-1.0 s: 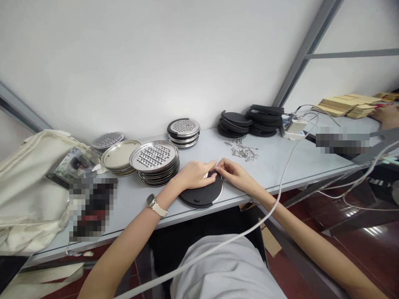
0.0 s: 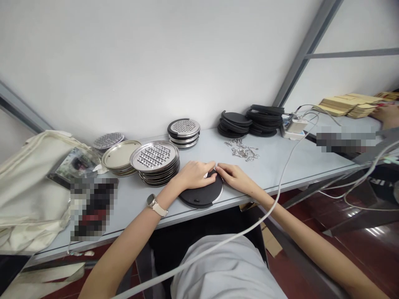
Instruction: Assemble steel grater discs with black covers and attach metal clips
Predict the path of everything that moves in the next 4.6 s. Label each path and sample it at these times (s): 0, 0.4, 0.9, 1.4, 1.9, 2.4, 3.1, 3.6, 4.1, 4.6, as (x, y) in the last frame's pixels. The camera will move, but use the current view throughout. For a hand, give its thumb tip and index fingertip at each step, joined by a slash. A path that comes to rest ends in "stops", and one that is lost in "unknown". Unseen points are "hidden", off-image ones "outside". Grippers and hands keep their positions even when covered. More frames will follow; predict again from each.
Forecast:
right hand: (216, 169)/(215, 177) (217, 168)/(222, 176) (216, 169)/(217, 177) (216, 169)/(217, 178) (216, 170)/(212, 177) (217, 168)/(219, 176) (218, 168)/(216, 165) stops

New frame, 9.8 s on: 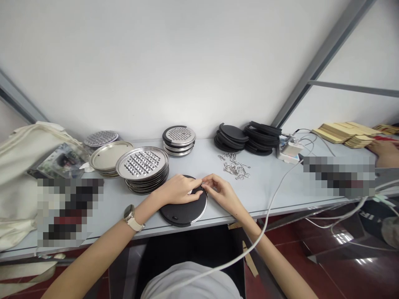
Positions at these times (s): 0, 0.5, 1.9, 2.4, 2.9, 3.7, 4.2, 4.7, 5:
right hand: (205, 185)/(202, 183) (204, 185)/(201, 185) (205, 185)/(202, 184) (204, 185)/(201, 185) (204, 185)/(200, 179) (204, 185)/(204, 186) (203, 185)/(204, 186) (202, 185)/(209, 191) (204, 184)/(209, 192)

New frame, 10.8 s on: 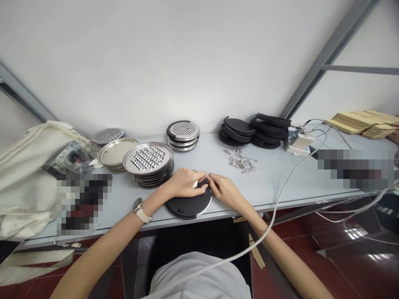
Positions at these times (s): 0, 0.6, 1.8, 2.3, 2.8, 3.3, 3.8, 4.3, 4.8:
right hand: (208, 180)/(210, 187) (208, 179)/(212, 188) (209, 179)/(205, 179) (209, 179)/(207, 180) (210, 179)/(207, 181) (211, 179)/(205, 178) stops

